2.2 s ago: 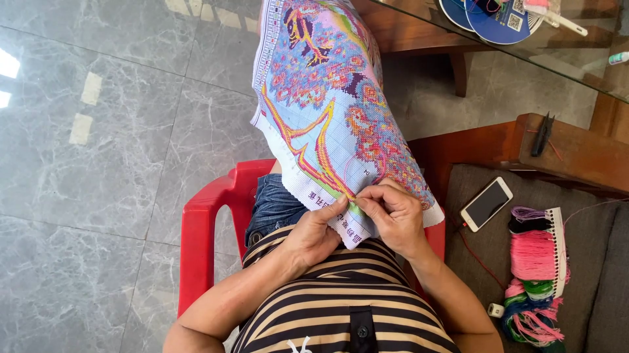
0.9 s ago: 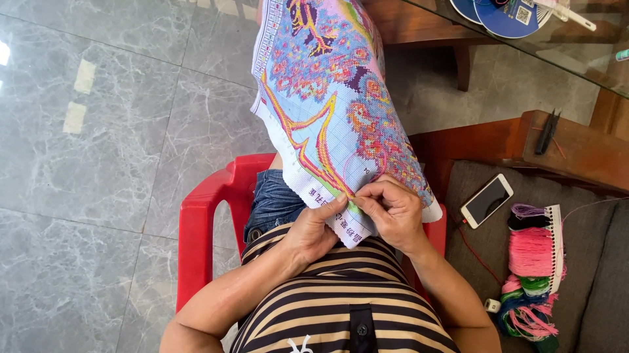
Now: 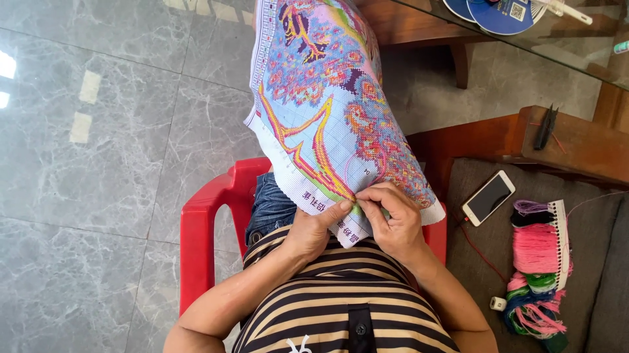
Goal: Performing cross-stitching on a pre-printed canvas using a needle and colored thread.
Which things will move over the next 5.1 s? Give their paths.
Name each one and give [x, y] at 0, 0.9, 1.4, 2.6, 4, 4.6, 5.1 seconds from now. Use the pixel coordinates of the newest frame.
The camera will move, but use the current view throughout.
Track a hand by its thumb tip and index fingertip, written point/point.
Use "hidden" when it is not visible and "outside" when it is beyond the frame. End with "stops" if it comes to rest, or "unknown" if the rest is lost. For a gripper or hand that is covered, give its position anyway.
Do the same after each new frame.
needle with pink thread: [355, 199] [353, 198] [352, 196] [367, 165] [338, 185] [362, 198] [385, 211]
left hand: [353, 196]/[345, 180] [344, 189]/[338, 179] [343, 186]/[339, 178] [353, 193]/[346, 178] [354, 198]/[346, 182] [348, 206]/[346, 178] [347, 208]/[347, 183]
right hand: [362, 198]/[357, 195] [365, 198]/[355, 196] [364, 195]/[355, 195] [372, 159]/[372, 163] [338, 196]/[340, 191] [552, 121]/[560, 108] [398, 219]/[389, 214]

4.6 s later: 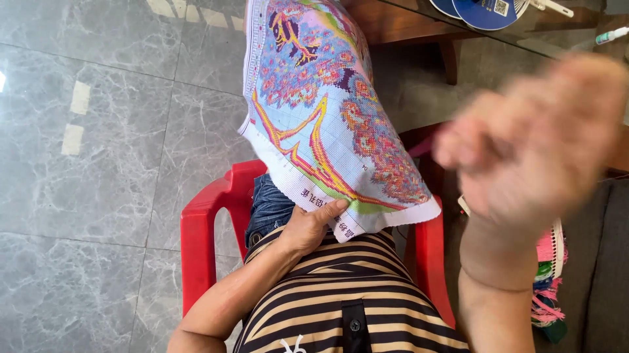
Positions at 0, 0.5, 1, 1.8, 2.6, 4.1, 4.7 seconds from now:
needle with pink thread: [358, 193] [381, 204] [408, 286] [357, 201] [355, 200] [350, 198] [358, 187]
left hand: [345, 201]/[341, 175] [344, 204]/[343, 179] [346, 203]/[342, 177] [356, 199]/[352, 183] [355, 197]/[350, 179] [349, 192]/[348, 181] [357, 197]/[351, 184]
right hand: [532, 105]/[539, 93] [394, 211]/[385, 207] [420, 320]/[425, 321] [363, 204]/[360, 202] [363, 201]/[357, 201] [352, 199]/[361, 194] [366, 172]/[362, 179]

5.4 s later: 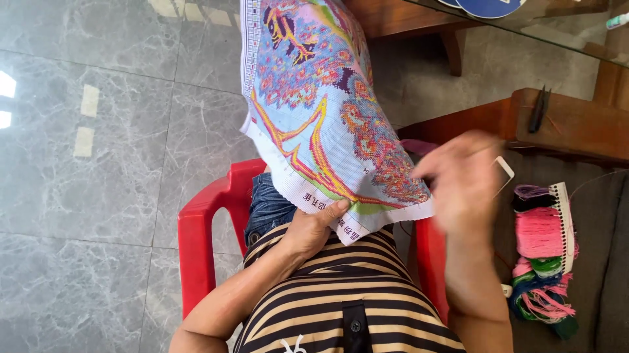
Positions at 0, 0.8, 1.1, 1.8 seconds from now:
needle with pink thread: [411, 177] [356, 198] [354, 197] [348, 197]
left hand: [347, 200]/[343, 175] [354, 196]/[348, 178] [346, 187]/[341, 172] [340, 183]/[342, 176]
right hand: [447, 153]/[448, 152] [364, 202]/[356, 201] [361, 198]/[355, 198] [353, 197]/[352, 198]

